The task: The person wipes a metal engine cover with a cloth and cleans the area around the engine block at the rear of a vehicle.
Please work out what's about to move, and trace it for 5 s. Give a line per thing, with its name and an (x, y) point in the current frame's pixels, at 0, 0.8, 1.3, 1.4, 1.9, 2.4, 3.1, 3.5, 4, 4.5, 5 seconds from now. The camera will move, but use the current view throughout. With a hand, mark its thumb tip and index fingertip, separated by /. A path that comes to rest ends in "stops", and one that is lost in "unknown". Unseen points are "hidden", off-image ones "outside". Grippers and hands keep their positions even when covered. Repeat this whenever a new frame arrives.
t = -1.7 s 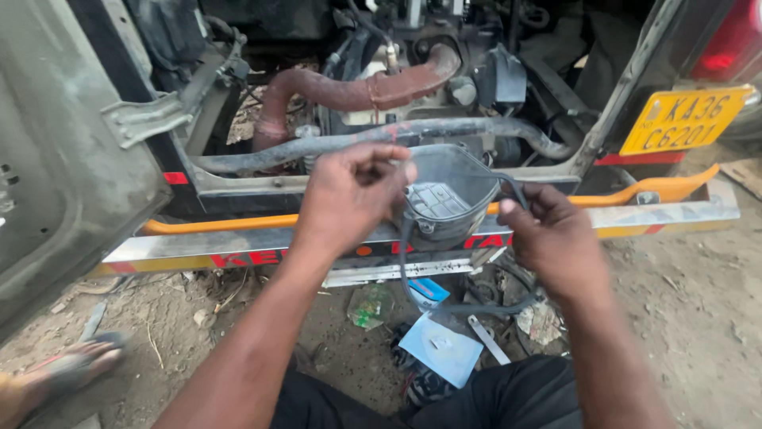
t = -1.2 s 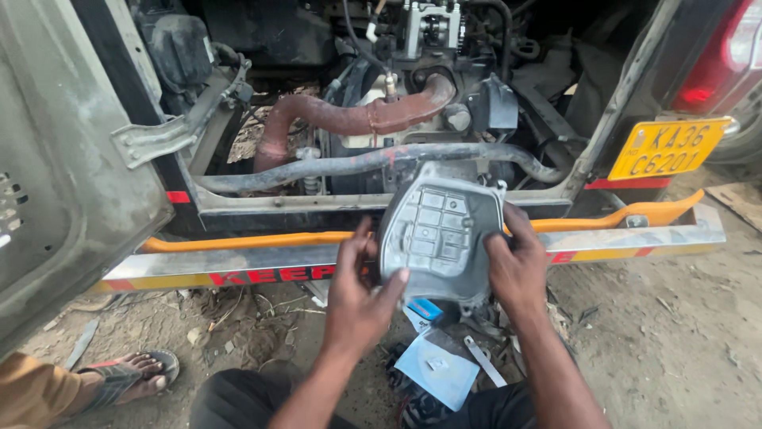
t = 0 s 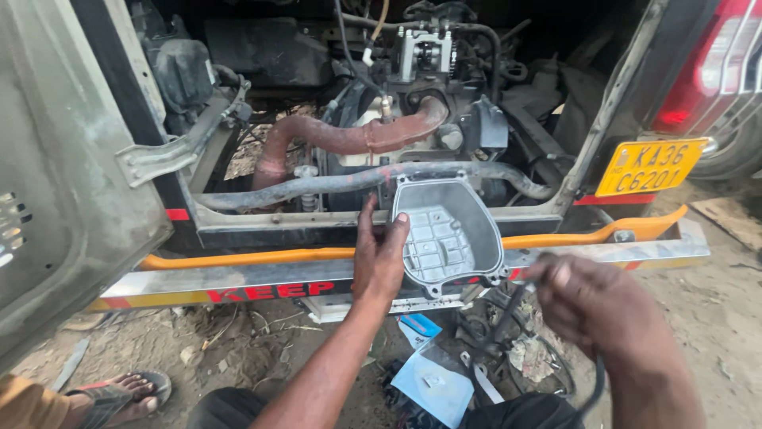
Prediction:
grey metal valve cover: (448, 232) (452, 225) (451, 227) (450, 226) (454, 234) (451, 242) (450, 242) (451, 242) (455, 240) (458, 251) (459, 256)
black rubber gasket: (536, 334) (452, 209) (454, 210) (452, 209) (459, 220) (452, 226) (452, 233) (453, 232) (458, 231) (460, 241) (462, 249)
left hand: (402, 217)/(376, 196) (388, 196)/(394, 182) (415, 179)/(408, 183) (416, 174)/(407, 180) (417, 181)/(414, 185) (398, 191)/(407, 193) (403, 196)/(407, 198) (402, 197)/(394, 205) (409, 196)/(407, 200) (428, 205)/(437, 195) (433, 205)/(446, 192)
right hand: (559, 264)/(531, 268) (468, 177)/(474, 172) (478, 188)/(480, 180) (477, 189)/(480, 183) (439, 198)/(432, 186) (427, 200)/(414, 189) (423, 202)/(412, 192) (430, 197)/(421, 192) (436, 197)/(425, 186) (452, 200)/(451, 190) (453, 204)/(454, 194)

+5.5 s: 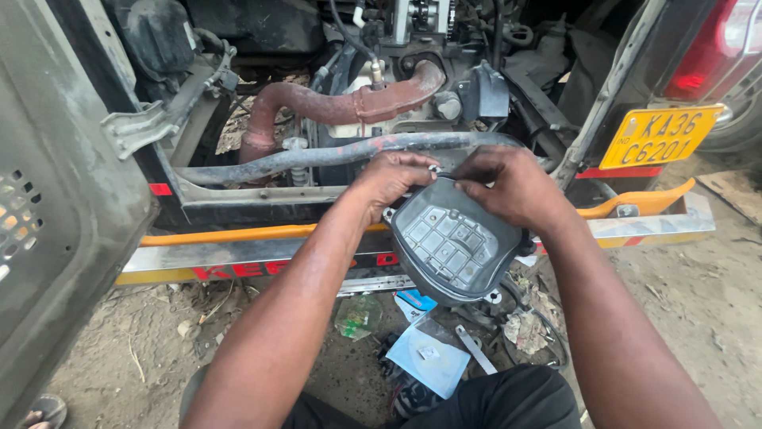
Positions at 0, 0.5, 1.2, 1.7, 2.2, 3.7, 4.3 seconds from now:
grey metal valve cover: (456, 238) (458, 241) (431, 219) (432, 215) (427, 220) (436, 223) (438, 225)
black rubber gasket: (457, 236) (459, 239) (432, 202) (433, 202) (428, 206) (441, 211) (440, 212)
left hand: (435, 180)/(442, 169) (427, 183)/(430, 167) (378, 172)/(376, 175) (388, 167)/(388, 165) (396, 167)/(391, 166) (402, 179)/(387, 175) (411, 169)/(425, 161)
right hand: (460, 191)/(455, 175) (464, 195)/(458, 172) (436, 172)/(427, 161) (428, 174)/(425, 164) (425, 178)/(419, 163) (446, 181)/(439, 161) (440, 181)/(434, 171)

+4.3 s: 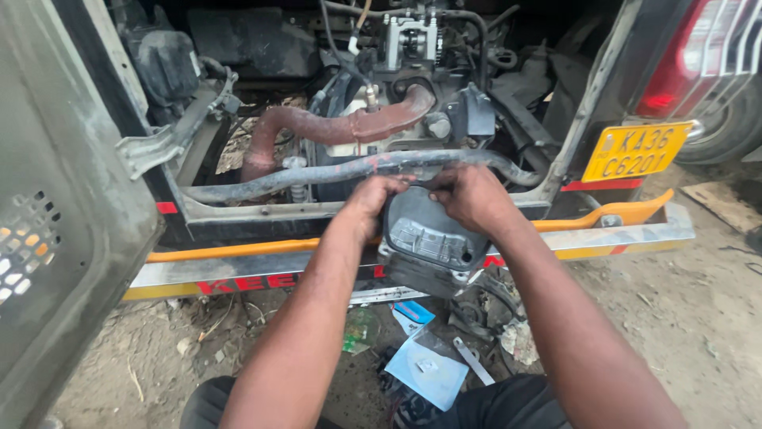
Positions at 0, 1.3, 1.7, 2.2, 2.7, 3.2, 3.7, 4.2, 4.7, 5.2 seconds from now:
grey metal valve cover: (433, 240) (417, 225) (422, 231) (425, 226) (423, 228) (424, 230) (431, 226) (429, 221) (429, 223) (431, 228)
black rubber gasket: (435, 228) (419, 211) (423, 218) (426, 214) (425, 216) (427, 216) (434, 214) (429, 206) (431, 210) (432, 214)
left hand: (406, 188)/(420, 180) (366, 180)/(367, 169) (392, 190)/(384, 191) (398, 188)/(394, 190) (393, 187)/(392, 190) (382, 173)/(384, 183) (392, 191)/(389, 196) (393, 173)/(385, 182) (398, 185)/(395, 177) (399, 187)/(393, 176)
right hand: (434, 198)/(428, 189) (406, 183)/(401, 174) (408, 187)/(402, 181) (428, 181)/(423, 171) (420, 186)/(408, 177) (417, 194)/(407, 179) (446, 175)/(435, 164) (439, 186)/(425, 170) (432, 183)/(425, 174) (429, 187)/(414, 177)

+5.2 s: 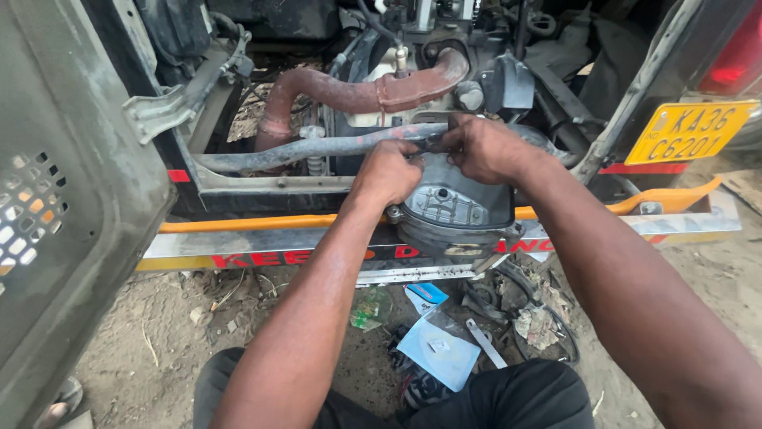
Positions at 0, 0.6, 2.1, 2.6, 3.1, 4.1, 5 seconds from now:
grey metal valve cover: (455, 205) (454, 202) (458, 201) (451, 194) (452, 197) (462, 191) (466, 188)
black rubber gasket: (457, 191) (456, 188) (461, 188) (453, 187) (452, 189) (462, 185) (469, 173)
black and grey patterned cloth: (417, 381) (417, 381) (417, 381) (417, 381) (417, 381) (417, 381) (412, 362)
left hand: (424, 160)/(417, 148) (417, 162)/(423, 146) (411, 159)/(413, 146) (404, 167)/(395, 152) (402, 169)/(395, 156) (407, 160)/(402, 150) (479, 237)/(408, 156)
right hand: (456, 161)/(440, 149) (461, 162)/(458, 153) (499, 167)/(503, 172) (516, 192)/(519, 211) (503, 195)/(505, 209) (457, 249)/(436, 224) (430, 376)/(428, 360)

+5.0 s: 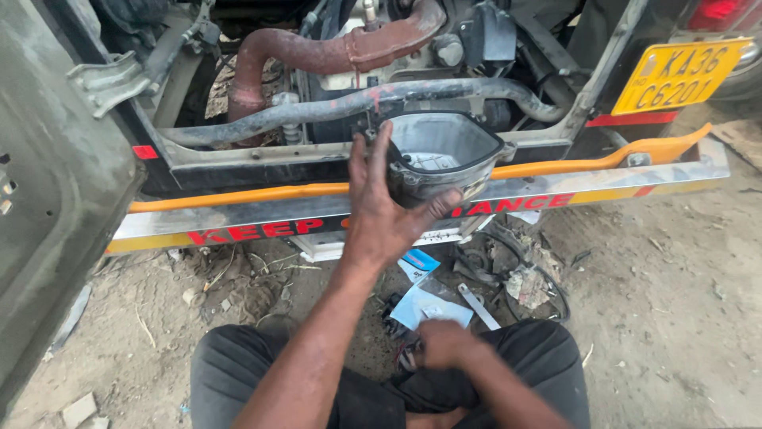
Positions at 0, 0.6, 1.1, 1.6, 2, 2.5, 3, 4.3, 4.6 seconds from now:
black and grey patterned cloth: (405, 340) (448, 305) (500, 310) (421, 336) (442, 341) (427, 331) (529, 230) (446, 226) (491, 212)
left hand: (454, 206)/(378, 127) (423, 295)/(440, 284) (501, 390)/(515, 327) (408, 274)/(413, 278) (449, 278)/(446, 267) (423, 295)/(411, 286) (431, 274)/(433, 210) (412, 213)/(400, 182) (409, 221)/(401, 186)
right hand: (422, 352)/(420, 337) (462, 304)/(464, 270) (522, 246)/(521, 258) (497, 317)/(432, 311) (530, 288)/(454, 253) (456, 311)/(426, 305) (548, 211)/(556, 199) (449, 209)/(462, 198) (522, 172)/(541, 170)

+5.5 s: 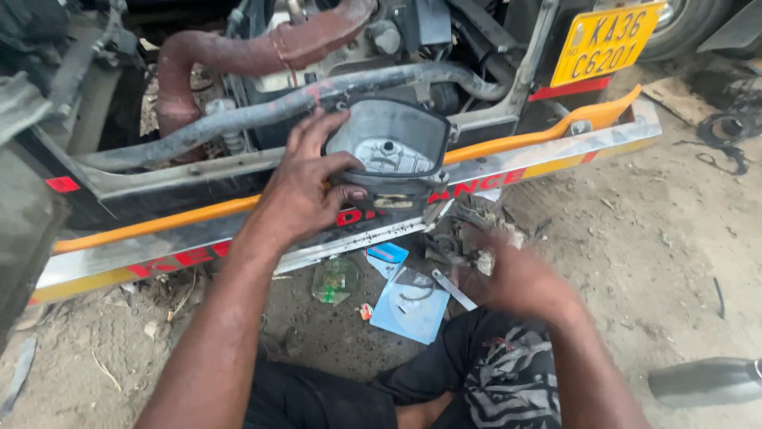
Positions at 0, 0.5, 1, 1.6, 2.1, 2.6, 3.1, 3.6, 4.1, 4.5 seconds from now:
grey metal valve cover: (387, 151) (374, 138) (378, 141) (380, 132) (378, 136) (382, 138) (384, 137) (392, 144) stops
black rubber gasket: (387, 138) (373, 125) (378, 130) (380, 121) (379, 122) (382, 124) (385, 127) (392, 130) stops
left hand: (358, 197)/(359, 169) (389, 188)/(369, 160) (390, 190)/(374, 166) (384, 191)/(373, 170) (368, 187)/(358, 162) (369, 187)/(358, 163) (373, 185)/(361, 159) (381, 187)/(368, 152) (364, 171)/(329, 107) (346, 155)/(332, 109)
right hand: (458, 275)/(473, 238) (409, 154)/(460, 123) (436, 121)/(435, 136) (395, 166)/(469, 93) (426, 128)/(428, 123) (431, 113)/(438, 118) (407, 87)/(420, 93) (388, 84)/(396, 80) (398, 90)/(363, 82) (384, 95)/(350, 94)

